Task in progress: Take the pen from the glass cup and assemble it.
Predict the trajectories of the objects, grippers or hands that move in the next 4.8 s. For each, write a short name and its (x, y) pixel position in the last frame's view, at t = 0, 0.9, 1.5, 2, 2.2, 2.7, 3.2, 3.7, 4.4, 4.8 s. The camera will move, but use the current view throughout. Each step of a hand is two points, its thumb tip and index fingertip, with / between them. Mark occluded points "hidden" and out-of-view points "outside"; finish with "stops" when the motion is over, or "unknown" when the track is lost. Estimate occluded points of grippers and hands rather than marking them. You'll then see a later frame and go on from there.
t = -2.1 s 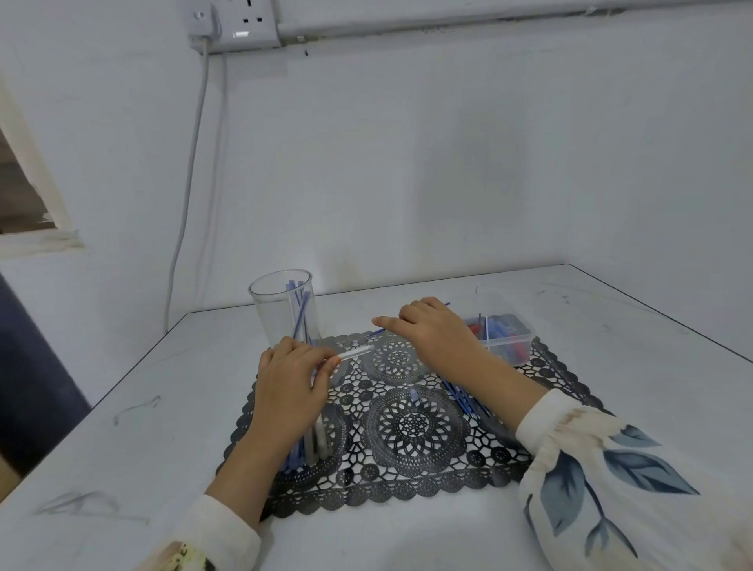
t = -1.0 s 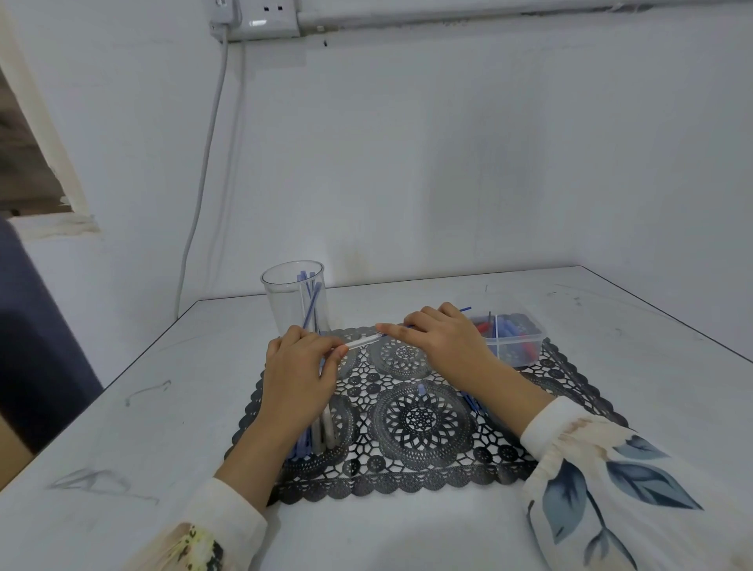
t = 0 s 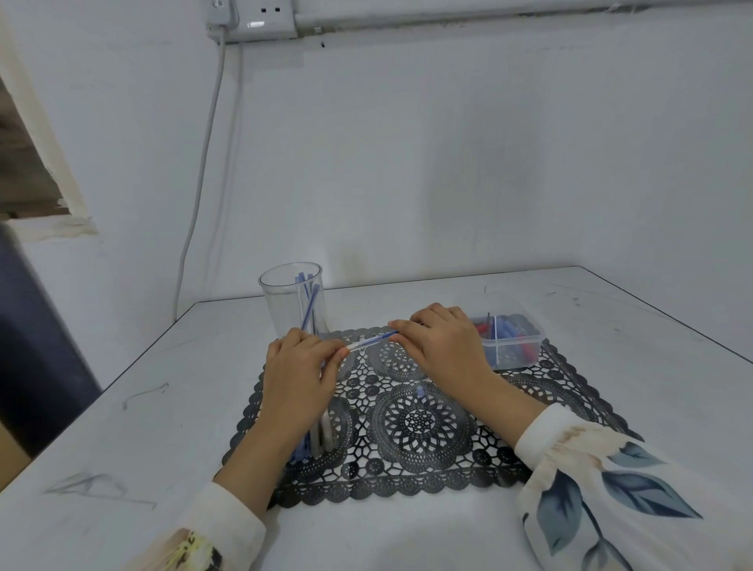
blue ink refill: (393, 333) (364, 353) hidden hidden hidden hidden hidden hidden hidden hidden
small translucent pen end plug: (420, 391) (419, 391) (419, 390) (404, 367) (397, 342) (390, 343) (395, 342) (391, 336) hidden hidden
left hand: (346, 346)/(346, 347) (355, 354)/(353, 354) (350, 353)/(348, 354) (351, 354)/(349, 354) (350, 353)/(350, 353) (354, 352)/(353, 353) (356, 350)/(356, 353) (350, 347)/(352, 351) (356, 350)/(358, 353) (359, 349)/(361, 353)
right hand: (392, 332)/(395, 324) (405, 352)/(374, 315) (397, 378)/(409, 380) (401, 363)/(400, 361) (402, 341)/(397, 339) (391, 342)/(387, 335) (394, 330)/(384, 327) (391, 329)/(388, 340) (388, 333)/(395, 354) (391, 325)/(402, 351)

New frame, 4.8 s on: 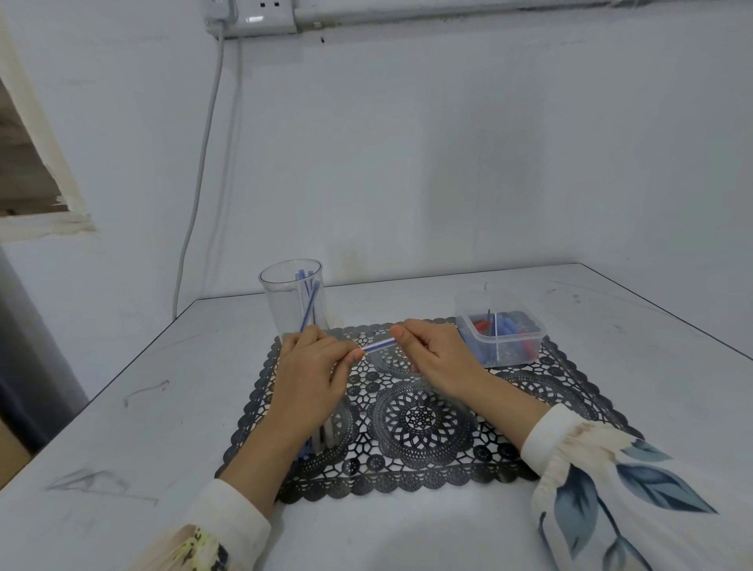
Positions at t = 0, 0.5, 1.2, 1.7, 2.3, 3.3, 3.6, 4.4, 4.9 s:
clear pen barrel with blue cap: (355, 352) (354, 352) (266, 380) (268, 416) (270, 416) (270, 416) (270, 416) (270, 416) hidden
clear pen barrel with blue cap: (307, 312) (307, 312) (307, 312) (307, 312) (307, 312) (307, 312) (301, 324) (288, 242) (336, 311)
left hand: (359, 346)/(362, 350) (359, 347)/(357, 350) (278, 364)/(271, 369) (277, 400)/(263, 404) (264, 367)/(267, 367) (272, 362)/(270, 345) (272, 362)/(270, 345) (266, 334)/(252, 311) (341, 326)/(328, 298)
right hand: (391, 322)/(402, 348) (392, 322)/(410, 355) (362, 398)/(365, 359) (361, 398)/(365, 360) (359, 376)/(360, 356) (290, 301)/(297, 301) (302, 319)/(307, 322) (307, 233)/(281, 229) (406, 308)/(377, 312)

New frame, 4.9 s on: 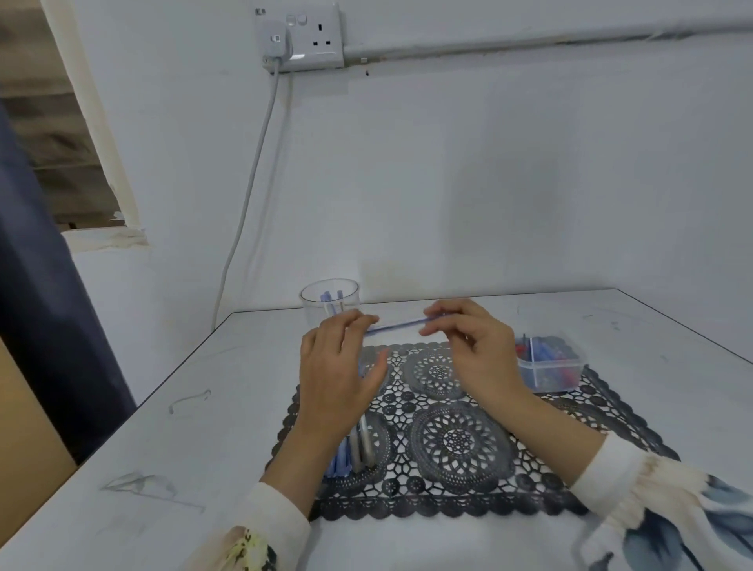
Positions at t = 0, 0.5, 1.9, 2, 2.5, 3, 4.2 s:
clear pen barrel with blue cap: (379, 330) (406, 362) (404, 375) (405, 374) (399, 370) (399, 368) (392, 367)
left hand: (384, 345)/(372, 317) (396, 360)/(394, 355) (390, 362)/(393, 382) (391, 362)/(396, 382) (387, 362)/(392, 377) (385, 360)/(391, 373) (379, 360)/(384, 374)
right hand: (448, 329)/(421, 333) (451, 365)/(437, 347) (461, 390)/(440, 369) (453, 382)/(439, 366) (445, 370)/(426, 345) (454, 373)/(436, 357) (447, 369)/(437, 365)

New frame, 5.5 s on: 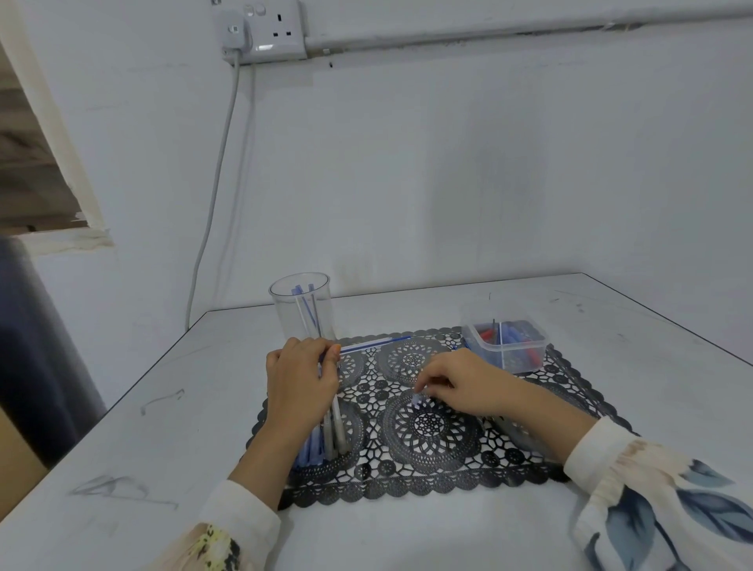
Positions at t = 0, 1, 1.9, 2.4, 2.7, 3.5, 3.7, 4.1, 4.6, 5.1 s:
clear pen barrel with blue cap: (342, 348) (342, 351) (341, 349) (363, 368) (360, 372) (358, 366) stops
blue ink refill: (367, 346) (365, 348) (366, 345) (390, 361) (388, 363) (435, 338) (457, 317) (466, 370) hidden hidden
small translucent pen end plug: (416, 398) (414, 396) (419, 390) (432, 393) stops
left hand: (331, 343)/(338, 354) (332, 344)/(338, 356) (331, 342)/(337, 356) (367, 367)/(366, 363) (371, 369)/(369, 362) (357, 369)/(368, 356) (354, 366)/(365, 353) stops
right hand: (424, 386)/(410, 388) (414, 388)/(403, 386) (416, 384)/(409, 379) (433, 356)/(410, 333) (426, 371)/(403, 346) (479, 345)/(449, 333) (492, 331)/(459, 314) (481, 349)/(458, 350) (456, 361)/(442, 365) (460, 352)/(444, 356)

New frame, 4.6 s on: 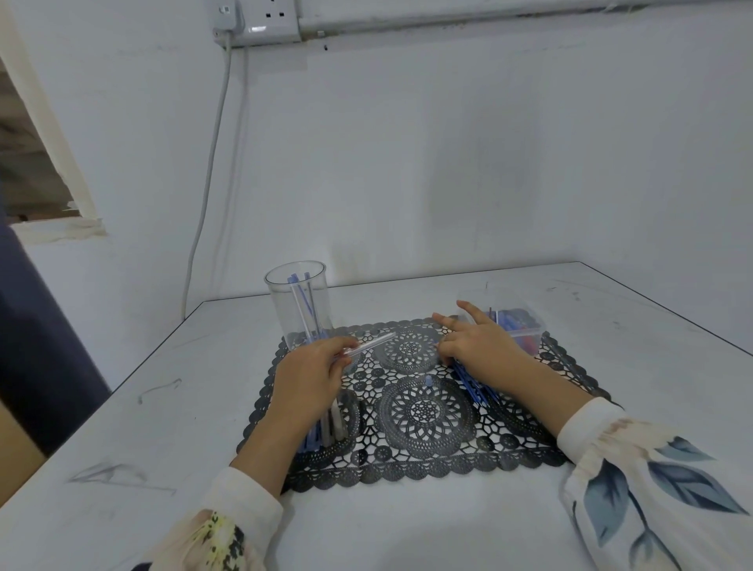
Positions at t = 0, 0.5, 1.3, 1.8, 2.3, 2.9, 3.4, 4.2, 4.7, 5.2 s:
black ink refill: hidden hidden hidden hidden (487, 300) (442, 319) (442, 313) (441, 314) (431, 317) (408, 327)
right hand: (452, 349)/(439, 353) (457, 340)/(441, 344) (483, 325)/(498, 313) (482, 323)/(497, 313) (483, 314)/(481, 308) (418, 333)/(411, 326) (449, 333)/(411, 311) (440, 322)/(405, 315) (418, 321)/(411, 306) (413, 325)/(412, 314)

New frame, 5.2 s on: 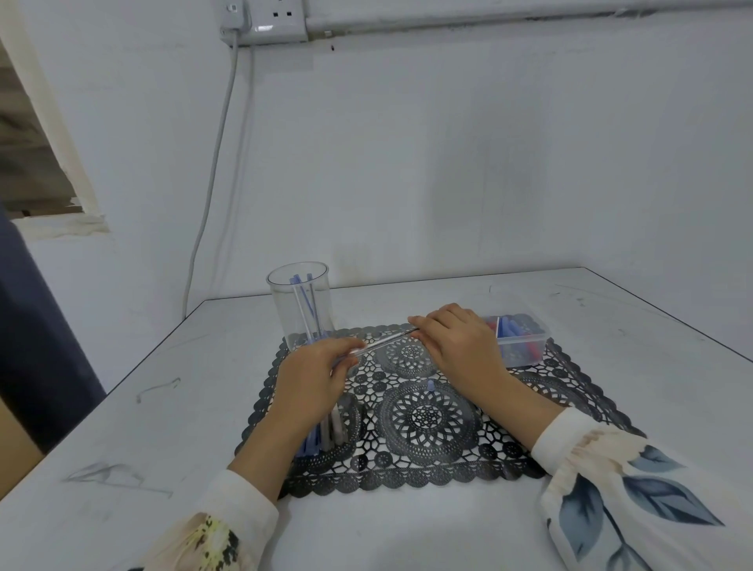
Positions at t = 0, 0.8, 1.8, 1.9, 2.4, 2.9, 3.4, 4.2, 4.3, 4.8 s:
small translucent pen end plug: (431, 385) hidden (416, 347) (419, 333) (412, 333) (410, 334) (410, 334) hidden hidden hidden
black ink refill: (411, 331) (370, 349) hidden hidden hidden hidden hidden hidden hidden hidden
right hand: (415, 329)/(415, 318) (424, 357)/(382, 331) (427, 352)/(413, 346) (429, 337)/(418, 331) (415, 337)/(411, 326) (416, 335)/(407, 324) (412, 333)/(408, 336) (414, 326)/(418, 345) (413, 325)/(415, 345) (402, 331)/(425, 364)

